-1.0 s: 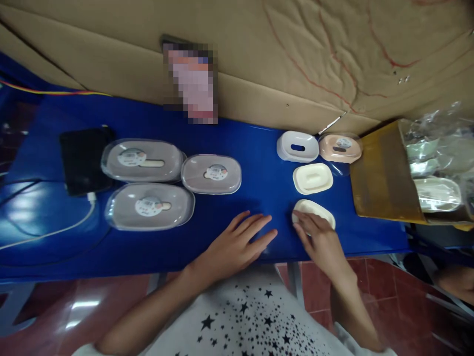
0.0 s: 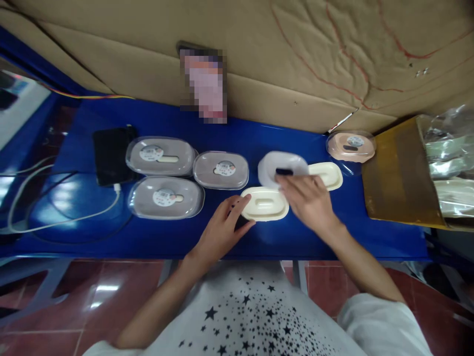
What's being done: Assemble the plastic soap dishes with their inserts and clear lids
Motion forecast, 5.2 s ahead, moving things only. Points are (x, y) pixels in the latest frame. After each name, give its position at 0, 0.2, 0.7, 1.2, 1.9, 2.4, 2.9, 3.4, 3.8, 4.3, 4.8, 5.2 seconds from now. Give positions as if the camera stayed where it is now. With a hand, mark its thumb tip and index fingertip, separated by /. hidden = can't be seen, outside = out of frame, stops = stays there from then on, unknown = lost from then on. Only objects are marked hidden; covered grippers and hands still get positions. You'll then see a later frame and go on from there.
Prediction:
grey slotted soap dish tray: (283, 170) (267, 199) (263, 203) (264, 203) (256, 203) (234, 196) (233, 187) stops
peach slotted soap dish tray: (351, 147) (351, 147) (351, 147) (351, 147) (351, 147) (351, 147) (343, 151) (291, 192) (280, 201) (282, 203) (278, 206) (278, 206)
cream oval soap dish base: (264, 204) (258, 216) hidden hidden hidden hidden hidden hidden hidden hidden hidden hidden
cream oval soap dish base: (326, 176) (326, 176) (326, 176) (326, 176) (326, 176) (321, 176) (284, 200) (274, 209) (273, 218) hidden hidden hidden
clear lid with sticker: (353, 143) (353, 143) (347, 143) (351, 144) (261, 202) (236, 199) (221, 189) stops
clear lid with sticker: hidden hidden hidden hidden hidden hidden hidden (348, 159) (348, 159) (334, 173) (281, 206) (280, 205)
left hand: (252, 219)/(251, 195) (251, 219)/(252, 195) (249, 219)/(256, 204) (251, 219)/(256, 203) (251, 222)/(247, 193) (244, 224)/(251, 213) (279, 234)/(283, 218) (259, 216)/(270, 200) (262, 219)/(272, 198) (265, 220)/(265, 192) (265, 220)/(260, 189) (264, 220)/(259, 190)
right hand: (286, 188)/(273, 174) (272, 223)/(252, 209) (344, 159)/(342, 138) (337, 155)/(353, 133) (263, 227)/(255, 203) (296, 188)/(296, 171) (343, 165)/(350, 150) (299, 215)/(293, 203) (292, 222)/(282, 209) (324, 188)/(335, 170) (286, 224)/(276, 208) (285, 222)/(273, 207)

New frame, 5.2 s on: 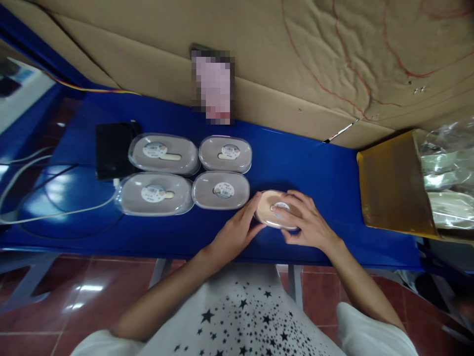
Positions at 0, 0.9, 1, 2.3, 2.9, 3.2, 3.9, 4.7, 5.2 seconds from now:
grey slotted soap dish tray: (221, 190) (258, 204) (264, 207) (282, 191) (311, 201) (340, 199) (362, 190) stops
grey slotted soap dish tray: (225, 154) (225, 154) (225, 154) (225, 154) (225, 154) (225, 154) (266, 204) (283, 212) (313, 189)
peach slotted soap dish tray: (278, 210) (308, 145) stops
cream oval soap dish base: hidden hidden hidden (273, 223) (302, 239) (315, 227) (337, 206) stops
clear lid with sticker: (222, 190) (259, 203) (266, 206) (307, 174) stops
clear lid with sticker: (280, 209) (312, 141) stops
clear lid with sticker: (227, 152) (227, 152) (227, 152) (227, 152) (227, 152) (227, 152) (268, 203) (328, 195) (328, 195)
left hand: (263, 223)/(261, 193) (253, 227)/(264, 215) (259, 226)/(268, 210) (258, 227)/(264, 218) (284, 254)/(286, 238) (294, 231)/(300, 220) (257, 220)/(273, 212) (268, 227)/(271, 221) (265, 226)/(269, 202)
right hand: (284, 226)/(273, 210) (265, 230)/(261, 196) (264, 230)/(261, 197) (275, 210)/(274, 198) (307, 219)/(302, 203) (319, 224)/(322, 204) (267, 226)/(265, 198) (279, 233)/(279, 202) (303, 212)/(301, 197)

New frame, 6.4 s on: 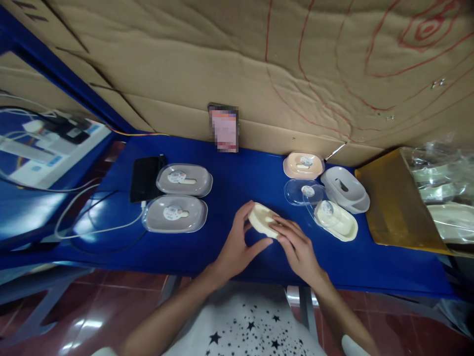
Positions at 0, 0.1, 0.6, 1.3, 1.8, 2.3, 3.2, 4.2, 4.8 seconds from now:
peach slotted soap dish tray: (304, 166) (304, 166) (304, 166) (304, 166) (304, 166) (296, 174) (290, 171) (333, 154) (313, 164)
cream oval soap dish base: (267, 221) (258, 220) (255, 219) (289, 210) (360, 179) (354, 176) stops
left hand: (269, 240)/(254, 206) (268, 238)/(249, 206) (259, 239)/(241, 205) (262, 241)/(250, 205) (265, 254)/(275, 242) (277, 205)/(285, 188) (282, 181)/(281, 174) (290, 193)/(290, 191) (181, 217)/(175, 203)
right hand: (279, 238)/(269, 226) (272, 240)/(263, 227) (266, 242)/(261, 219) (292, 232)/(296, 209) (321, 182)/(322, 163) (314, 171)/(306, 163) (293, 177)/(290, 174) (354, 151)/(347, 155) (285, 170)/(281, 170)

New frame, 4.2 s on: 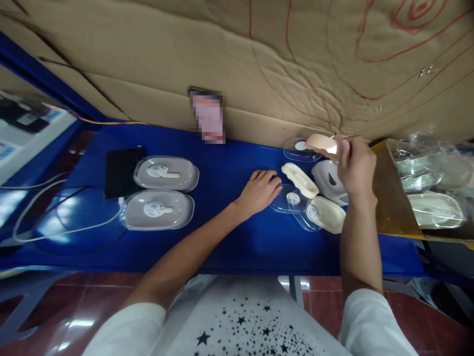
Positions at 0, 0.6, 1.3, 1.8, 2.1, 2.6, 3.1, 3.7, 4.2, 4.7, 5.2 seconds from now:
grey slotted soap dish tray: (159, 210) (161, 210) (158, 211) (191, 223) (224, 219) (242, 213) (323, 180) (330, 180) stops
grey slotted soap dish tray: (167, 173) (167, 173) (167, 173) (167, 173) (167, 173) (167, 173) (167, 173) (167, 173) (176, 183) (237, 218) (241, 211)
peach slotted soap dish tray: (323, 145) (303, 156) stops
cream oval soap dish base: hidden hidden hidden hidden hidden hidden (244, 218) (279, 208) (337, 163) (355, 196) (355, 196)
clear lid with sticker: (156, 209) (160, 209) (163, 210) (200, 220) (234, 209) (329, 180) hidden hidden hidden hidden hidden
clear lid with sticker: (163, 171) (163, 171) (163, 171) (163, 171) (163, 171) (163, 171) (163, 171) (163, 171) (172, 181) (236, 215) (335, 162)
left hand: (280, 186)/(280, 183) (164, 213)/(155, 198) (164, 221)/(152, 202) (195, 239)/(190, 213) (217, 237)/(213, 201) (234, 229)/(241, 215) (233, 234)/(240, 224) (262, 229)/(270, 222) (180, 204)/(178, 180) (226, 235)/(225, 205) (231, 230)/(232, 217)
right hand: (343, 141)/(337, 146) (274, 161)/(270, 162) (216, 153)/(216, 151) (194, 238)/(178, 207) (232, 235)/(226, 195) (287, 205)/(291, 180) (318, 200)/(320, 185) (277, 233)/(269, 225) (343, 180)/(344, 171) (243, 236)/(236, 209) (327, 169)/(347, 150)

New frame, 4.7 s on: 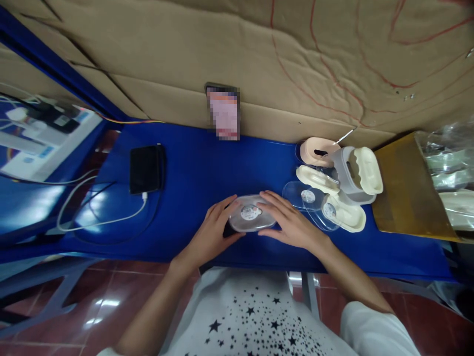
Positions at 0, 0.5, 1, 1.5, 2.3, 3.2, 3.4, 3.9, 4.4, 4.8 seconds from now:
grey slotted soap dish tray: (252, 215) (255, 207) (261, 209) (340, 171) (362, 155) stops
cream oval soap dish base: (344, 213) (344, 213) (344, 213) (344, 213) (348, 211) (353, 230) (363, 251) (269, 227) (251, 215) (255, 214)
cream oval soap dish base: hidden hidden hidden (263, 216) (291, 163) (280, 160) stops
clear lid with sticker: (251, 212) (356, 157) (339, 157) stops
left hand: (241, 230)/(241, 201) (247, 226)/(248, 213) (261, 228)/(253, 195) (255, 219)/(259, 200) (288, 169)/(283, 151) (296, 251)/(306, 232) (302, 256)/(312, 232) (240, 218)/(252, 202) (237, 228)/(241, 217) (245, 229)/(245, 214)
right hand: (259, 232)/(252, 206) (347, 165)/(370, 144) (267, 230)/(260, 212) (336, 195)/(333, 178) (315, 230)/(322, 214) (351, 246)/(350, 240) (367, 275)/(365, 268) (280, 247)/(273, 243) (310, 225)/(308, 212) (320, 205)/(316, 195)

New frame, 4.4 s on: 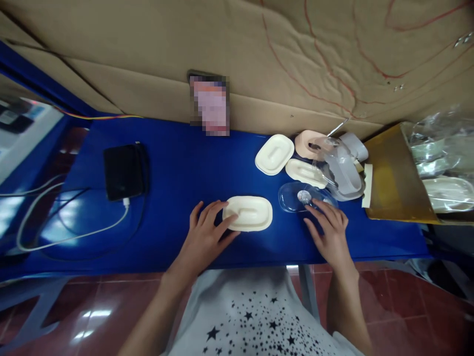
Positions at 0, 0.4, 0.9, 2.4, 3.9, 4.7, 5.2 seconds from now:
grey slotted soap dish tray: (344, 172) (340, 172) (340, 172) (249, 218) (245, 223) (244, 223) (197, 200)
clear lid with sticker: (320, 203) (320, 203) (320, 203) (319, 216) (246, 221) (245, 221) (198, 198)
left hand: (234, 227)/(238, 216) (242, 228)/(241, 213) (242, 228)/(243, 214) (234, 235)/(236, 204) (237, 240)/(237, 204) (237, 240)/(237, 204) (194, 222)/(184, 193)
right hand: (307, 219)/(305, 206) (317, 199)/(312, 189) (327, 202)/(328, 189) (314, 231)/(325, 205) (254, 241)/(241, 222) (252, 238)/(237, 220) (291, 222)/(291, 201)

